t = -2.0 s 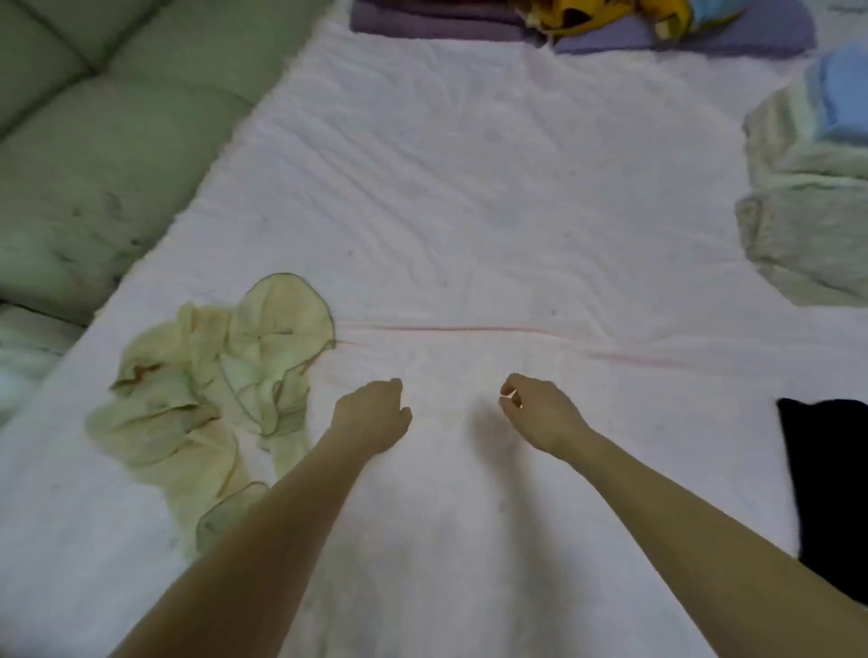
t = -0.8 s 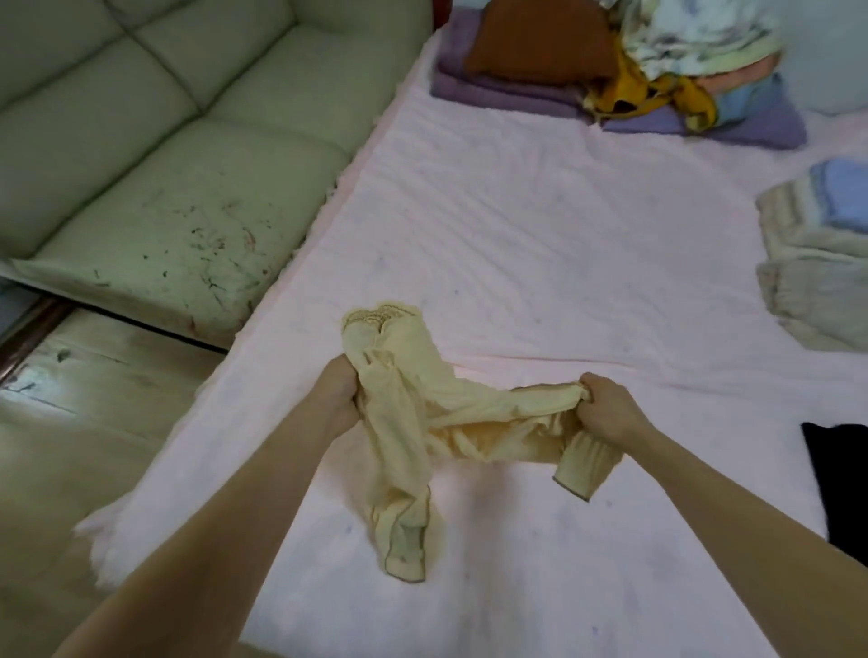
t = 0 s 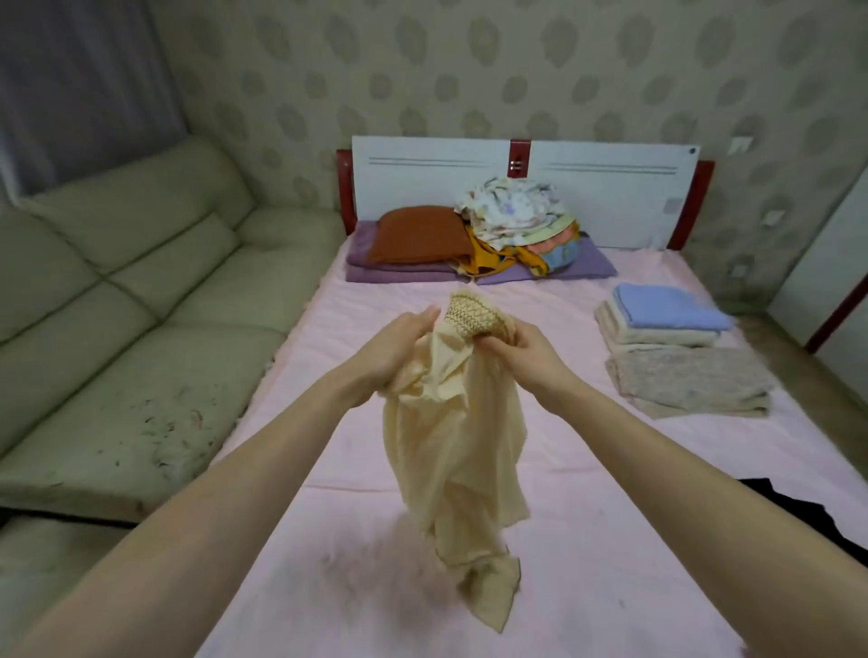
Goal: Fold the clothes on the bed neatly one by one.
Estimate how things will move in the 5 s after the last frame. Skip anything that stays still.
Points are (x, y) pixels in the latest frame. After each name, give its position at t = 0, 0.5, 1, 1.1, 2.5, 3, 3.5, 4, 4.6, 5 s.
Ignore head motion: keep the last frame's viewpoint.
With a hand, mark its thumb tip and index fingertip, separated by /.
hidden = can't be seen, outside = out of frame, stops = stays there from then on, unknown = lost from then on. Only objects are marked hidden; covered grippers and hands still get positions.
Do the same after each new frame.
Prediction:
pale yellow long-sleeved blouse: (454, 434) (442, 416) (361, 400) (358, 401) (499, 403) (505, 425) (506, 415) (477, 416) (433, 433) (460, 447)
left hand: (444, 310)/(450, 334) (405, 295)/(428, 303) (349, 240)/(370, 235) (333, 246)/(358, 248) (402, 249)/(412, 241) (400, 269)/(416, 263) (382, 261)/(395, 250) (342, 282)/(347, 281) (336, 270)/(347, 254) (363, 303)/(359, 301)
right hand: (477, 339)/(467, 325) (441, 326)/(460, 330) (406, 329)/(391, 336) (410, 315)/(396, 328) (592, 332)/(590, 339) (615, 308)/(619, 315) (589, 289)/(606, 313) (539, 269)/(544, 285) (598, 293)/(588, 273) (627, 320)/(613, 304)

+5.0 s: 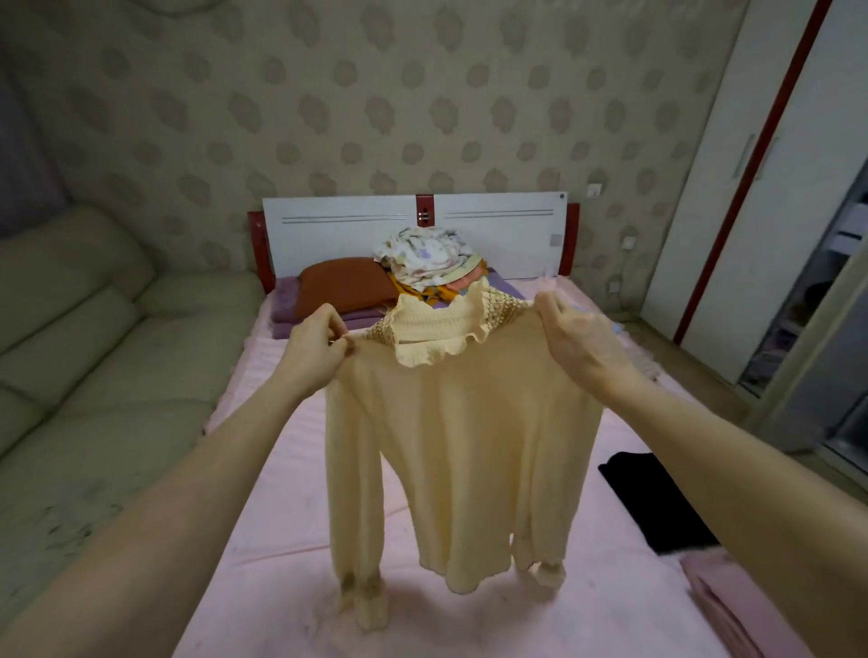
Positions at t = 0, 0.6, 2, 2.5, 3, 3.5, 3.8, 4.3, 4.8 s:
pale yellow long-sleeved blouse: (458, 441) (543, 578) (453, 617) (445, 556) (453, 566) (458, 561) (459, 567) (462, 578) (481, 575)
left hand: (342, 341)/(340, 339) (433, 386)/(418, 386) (407, 533)/(407, 535) (397, 477)/(403, 469) (476, 509)/(474, 486) (498, 516)/(487, 485) (513, 571)/(501, 547) outside/(542, 644) (576, 650)/(580, 638)
right hand: (558, 323)/(547, 310) (638, 408)/(645, 408) (449, 516)/(459, 524) (453, 467)/(451, 462) (496, 524)/(507, 522) (541, 492)/(539, 477) (532, 569)/(539, 570) (559, 601)/(553, 596) (578, 612)/(579, 637)

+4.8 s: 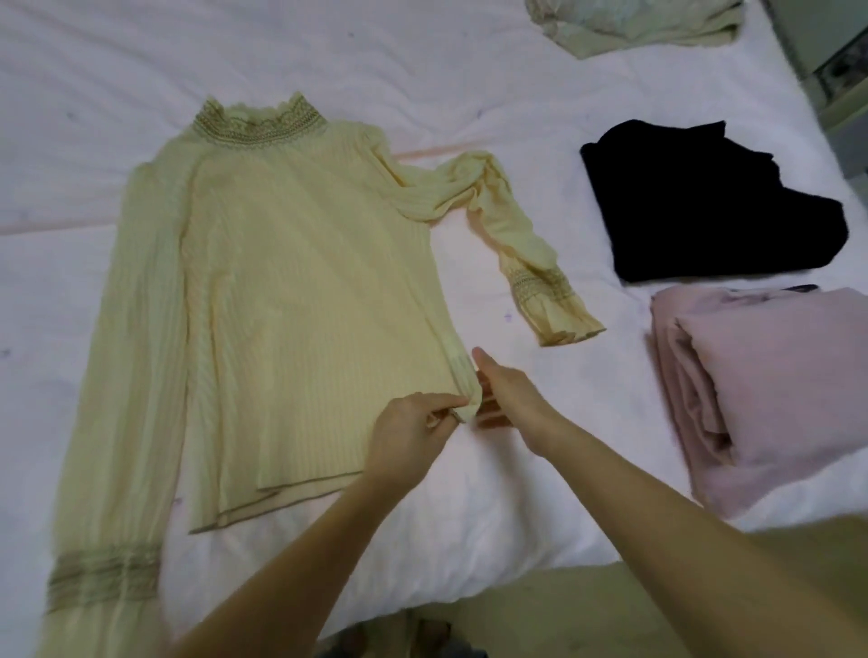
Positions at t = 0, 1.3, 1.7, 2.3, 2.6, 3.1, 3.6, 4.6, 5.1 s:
pale yellow long-sleeved blouse: (312, 298) (331, 317) (320, 318) (280, 326) (301, 323) (290, 332) (305, 324) (334, 375) (318, 394)
left hand: (451, 410)/(463, 393) (363, 492)/(372, 476) (143, 541)/(104, 508) (211, 544)/(216, 495) (235, 529)/(230, 502) (154, 573)/(159, 541) (211, 540)/(221, 476) (236, 562)/(246, 538) (97, 361)/(88, 348)
right hand: (472, 359)/(464, 389) (547, 428)/(532, 416) (277, 506)/(273, 484) (243, 514)/(229, 516) (305, 484)/(295, 486) (319, 512)/(304, 503) (467, 447)/(455, 423) (503, 485)/(504, 482) (259, 354)/(242, 347)

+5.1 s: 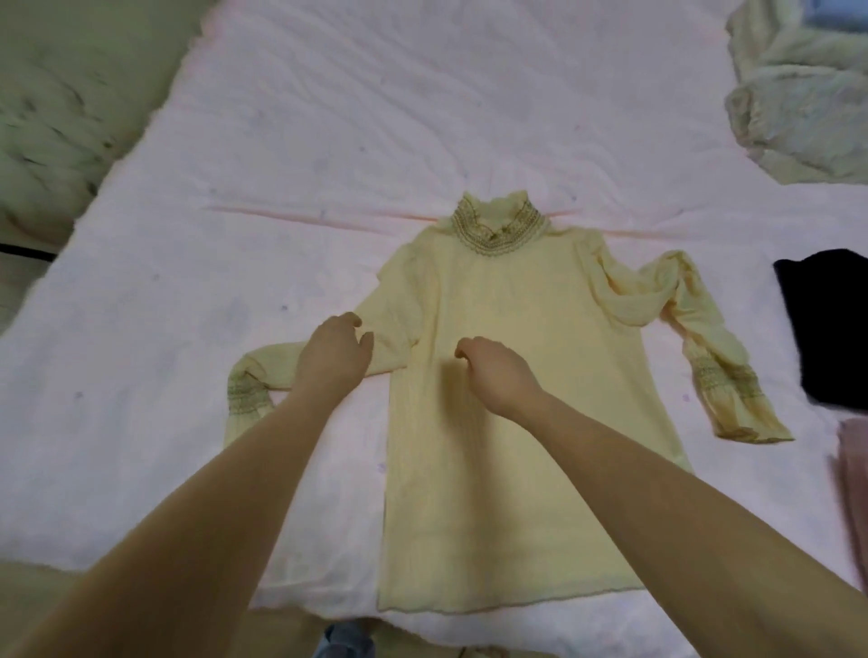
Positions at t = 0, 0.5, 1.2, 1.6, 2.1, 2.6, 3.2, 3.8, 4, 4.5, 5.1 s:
pale yellow long-sleeved blouse: (515, 407) (509, 362) (498, 359) (484, 358) (398, 360) (379, 353) (342, 360) (478, 378) (495, 390) (501, 396) (507, 383)
left hand: (367, 329)/(355, 317) (404, 264)/(382, 261) (324, 284)/(319, 278) (242, 381)/(214, 399) (47, 399)/(39, 389) (50, 421)/(50, 444) (13, 404)/(11, 409) (355, 308)/(365, 292) (435, 342)/(442, 293) (445, 351)/(473, 310) (386, 279)/(394, 263)
right hand: (481, 360)/(460, 350) (456, 243)/(445, 228) (411, 248)/(404, 226) (289, 362)/(285, 355) (199, 337)/(190, 341) (159, 368)/(170, 353) (109, 338)/(120, 348) (467, 280)/(455, 280) (598, 323)/(589, 321) (636, 369)/(649, 360) (420, 276)/(428, 274)

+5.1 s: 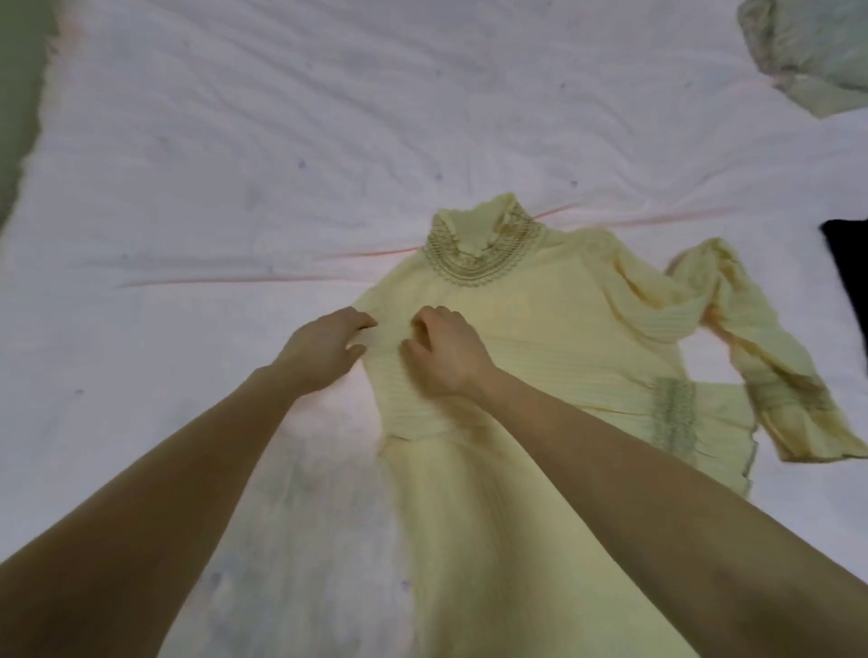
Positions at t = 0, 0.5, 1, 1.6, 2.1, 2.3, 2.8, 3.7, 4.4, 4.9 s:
pale yellow long-sleeved blouse: (536, 454) (514, 451) (516, 451) (527, 458) (543, 459) (543, 457) (527, 463) (512, 454) (537, 407) (580, 359)
left hand: (366, 345)/(371, 319) (336, 315)/(333, 307) (402, 452)/(410, 419) (504, 449)/(519, 415) (508, 439)/(527, 435) (467, 432)/(483, 414) (365, 443)/(379, 432) (545, 357)/(533, 304) (612, 255)/(602, 252) (801, 255)/(774, 236)
right hand: (407, 338)/(416, 328) (381, 332)/(385, 332) (535, 372)/(539, 363) (700, 423)/(711, 432) (698, 391)/(691, 387) (702, 405)/(704, 383) (584, 436)/(579, 404) (684, 370)/(679, 375) (795, 307)/(798, 300) outside

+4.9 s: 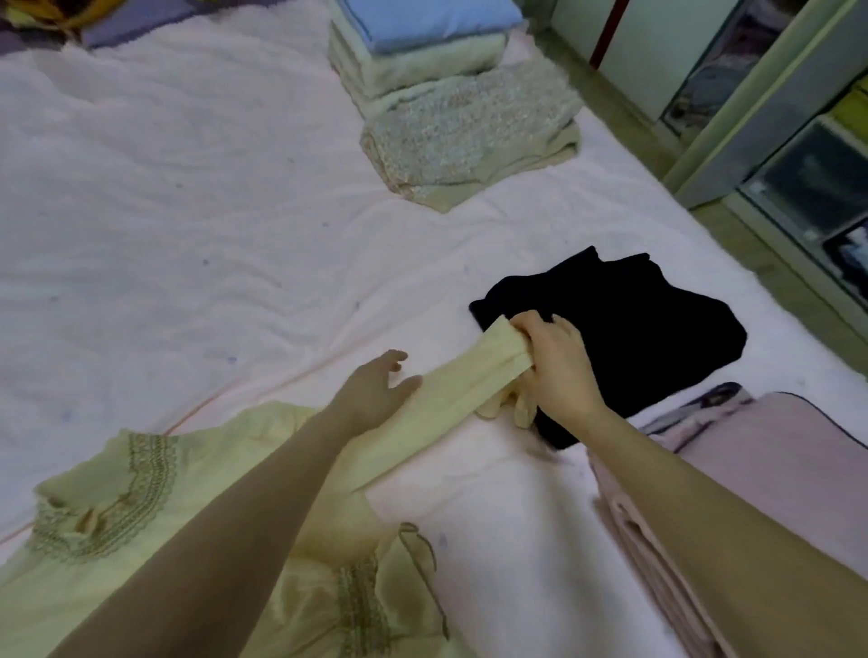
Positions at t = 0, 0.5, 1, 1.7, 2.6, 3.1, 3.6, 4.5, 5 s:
pale yellow long-sleeved blouse: (217, 597) (287, 530) (303, 500) (324, 543) outside outside outside outside outside
left hand: (418, 374)/(407, 354) (474, 357)/(475, 377) (547, 376)/(548, 354) (574, 310)/(574, 314) outside (169, 635)/(174, 607) (293, 431)/(266, 426) (268, 409)/(270, 388) outside
right hand: (525, 354)/(510, 331) (580, 372)/(567, 333) (622, 364)/(628, 367) (654, 331)/(661, 327) outside (313, 550)/(302, 536) (351, 506)/(341, 503) (367, 488)/(357, 489) outside

